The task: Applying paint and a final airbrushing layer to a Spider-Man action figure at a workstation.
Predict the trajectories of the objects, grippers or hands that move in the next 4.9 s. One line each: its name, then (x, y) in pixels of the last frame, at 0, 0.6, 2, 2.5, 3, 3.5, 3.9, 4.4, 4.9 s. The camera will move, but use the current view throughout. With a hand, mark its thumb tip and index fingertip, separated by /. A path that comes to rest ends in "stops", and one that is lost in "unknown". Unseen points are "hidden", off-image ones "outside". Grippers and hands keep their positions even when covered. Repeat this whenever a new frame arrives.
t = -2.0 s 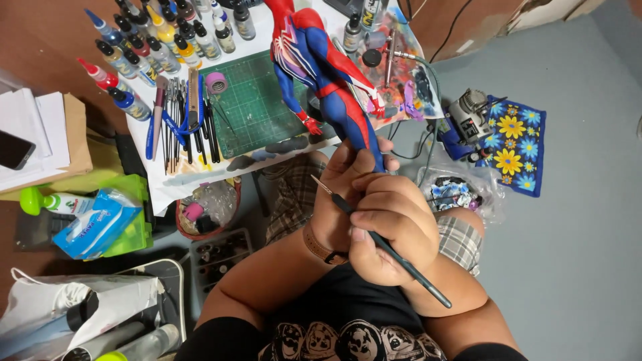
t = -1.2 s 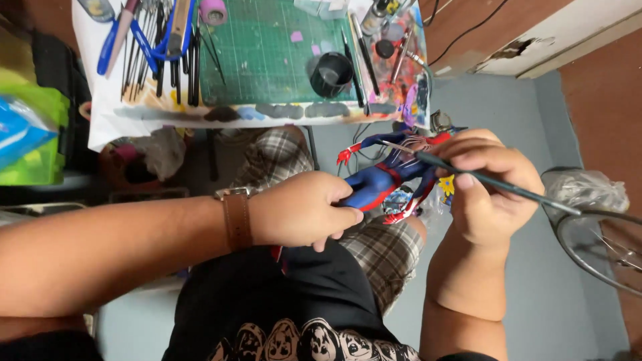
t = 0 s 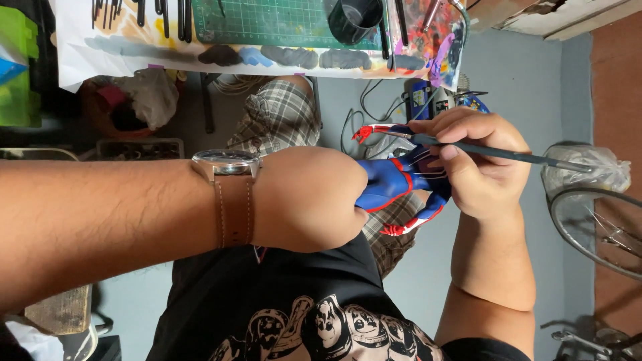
dark-handled fine paintbrush: (487, 151) (481, 154) (476, 157) stops
left hand: (353, 209)/(329, 206) (354, 212)/(336, 206) (353, 213)/(344, 201) (355, 211)/(333, 202) (352, 212)/(346, 197) (354, 214)/(342, 197) (353, 213)/(350, 194) stops
right hand: (448, 144)/(447, 139) (441, 145)/(441, 142) (436, 147)/(435, 144) stops

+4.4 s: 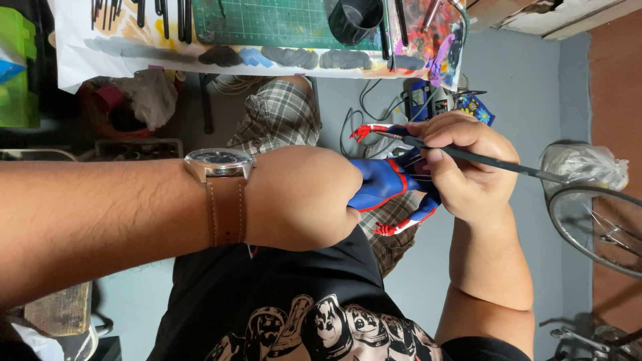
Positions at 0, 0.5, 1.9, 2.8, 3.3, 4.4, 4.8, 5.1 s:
Spider-Man action figure: (398, 179) (398, 179) (398, 179) (402, 165) (409, 168) stops
dark-handled fine paintbrush: (473, 157) (473, 156) (473, 156) (497, 206) (477, 230) (466, 224) (462, 221) (461, 220)
left hand: (349, 212)/(346, 197) (352, 212)/(346, 195) (351, 212)/(344, 196) (334, 207)/(325, 198) (337, 207)/(330, 201) (333, 205)/(330, 197) stops
right hand: (434, 148)/(433, 145) (434, 146)/(433, 143) (434, 146)/(433, 143) (468, 197)/(460, 181) (456, 207)/(451, 197) (445, 204)/(444, 192) (443, 202)/(440, 189) (442, 200)/(439, 189)

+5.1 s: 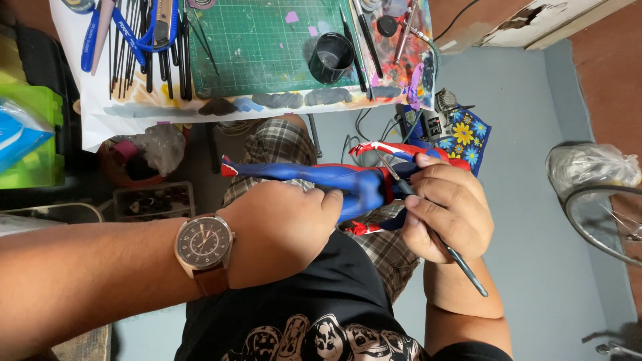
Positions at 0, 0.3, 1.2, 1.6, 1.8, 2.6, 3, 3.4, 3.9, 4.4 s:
Spider-Man action figure: (382, 186) (382, 186) (383, 185) (383, 184) (383, 183) (380, 180) (358, 100) (376, 57) (391, 89) (408, 147)
dark-handled fine paintbrush: (433, 230) (432, 229) (432, 228) (431, 228) (432, 227) (447, 224) (536, 225) (520, 222) (515, 223) (510, 228)
left hand: (319, 226)/(316, 220) (321, 228)/(317, 219) (319, 226)/(315, 219) (321, 226)/(315, 220) (321, 225)/(315, 219) (322, 218)/(318, 210) (315, 158)/(305, 149) (318, 134)/(320, 89) (320, 148)/(313, 127) (300, 153)/(306, 159)
right hand: (413, 213)/(410, 203) (414, 210)/(411, 202) (413, 210)/(411, 202) (412, 209)/(411, 201) (412, 209)/(411, 201) (425, 209)/(421, 200) (529, 229)/(539, 217) (513, 222)/(523, 212) (500, 222)/(510, 214) (459, 217)/(460, 208)

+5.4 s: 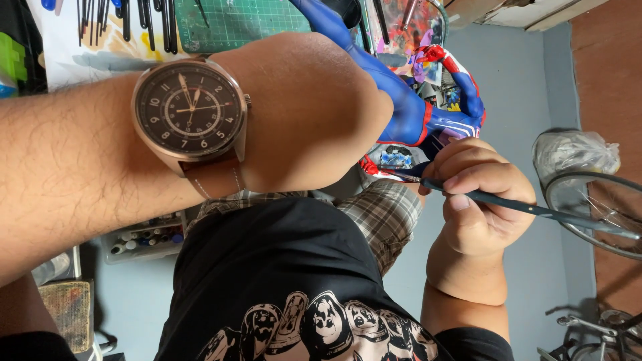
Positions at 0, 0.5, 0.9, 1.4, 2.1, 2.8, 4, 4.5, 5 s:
Spider-Man action figure: (422, 122) (421, 124) (421, 124) (420, 125) (420, 125) (419, 124) outside outside outside
dark-handled fine paintbrush: (512, 205) (508, 204) (505, 205) (504, 204) (504, 203) (502, 202) (459, 195) (435, 177) (438, 182)
left hand: (317, 133)/(323, 139) (314, 136)/(321, 138) (318, 135)/(319, 141) (316, 134)/(320, 139) (313, 138)/(316, 142) (310, 140)/(314, 141) outside outside/(281, 30) (252, 17)/(300, 67)
right hand: (453, 192)/(452, 188) (444, 194)/(444, 187) (442, 194)/(442, 187) (444, 191)/(442, 187) (443, 193)/(441, 186) (441, 191)/(440, 187) (446, 188)/(456, 183) (431, 179)/(436, 175) (429, 181)/(436, 174)

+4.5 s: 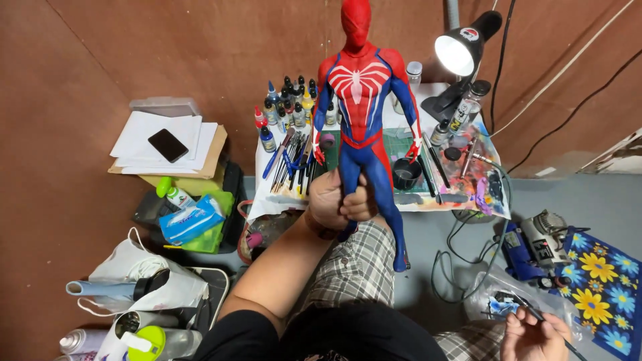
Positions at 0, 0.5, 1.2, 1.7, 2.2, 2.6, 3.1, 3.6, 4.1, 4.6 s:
Spider-Man action figure: (361, 138) (370, 152) (373, 153) (408, 190) (435, 223) (441, 235) (476, 241) (498, 236) (507, 243) (415, 188)
dark-handled fine paintbrush: (545, 322) (550, 328) (553, 337) (592, 325) (553, 312) (545, 315) (603, 319) (564, 282) (623, 319) (596, 301)
left hand: (342, 167)/(364, 180) (348, 174)/(369, 194) (348, 174)/(374, 187) (376, 209)/(395, 206) (397, 248)/(430, 257) (403, 257)/(429, 254) (428, 278)/(444, 263) (457, 294)/(455, 260) (451, 290)/(448, 266) (385, 222)/(409, 225)
right hand: (540, 324)/(544, 318) (537, 325)/(544, 317) (533, 322)/(537, 317) (556, 301)/(573, 301) (517, 277)/(532, 278) (511, 280)/(526, 282) (571, 281)/(583, 286) (523, 234)/(550, 215) (578, 252)/(601, 258) (572, 274)/(583, 280)

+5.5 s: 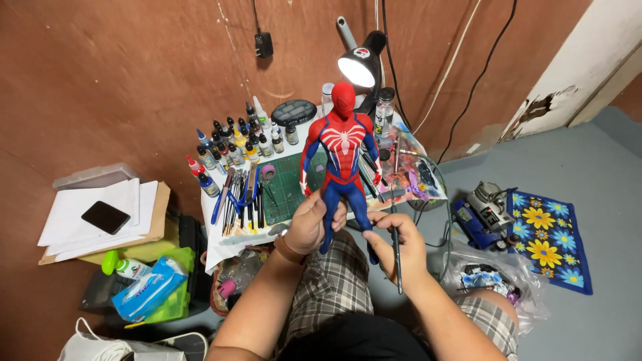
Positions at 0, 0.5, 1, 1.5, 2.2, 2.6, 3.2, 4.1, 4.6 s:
Spider-Man action figure: (342, 178) (339, 173) (334, 176) (270, 115) (166, 58) (144, 58) (159, 68) (194, 74) (198, 75)
dark-handled fine paintbrush: (396, 251) (392, 248) (386, 242) (419, 262) (443, 292) stops
left hand: (321, 197)/(342, 198) (337, 198)/(339, 182) (332, 198)/(335, 179) (274, 144)/(276, 131) (177, 92)/(175, 79) (163, 90)/(159, 93) (175, 103)/(177, 94) (209, 103)/(212, 102) (212, 108)/(221, 107)
right hand: (365, 231)/(379, 226) (363, 224)/(379, 223) (355, 224)/(373, 224) (401, 244)/(409, 239) (433, 271)/(438, 269) stops

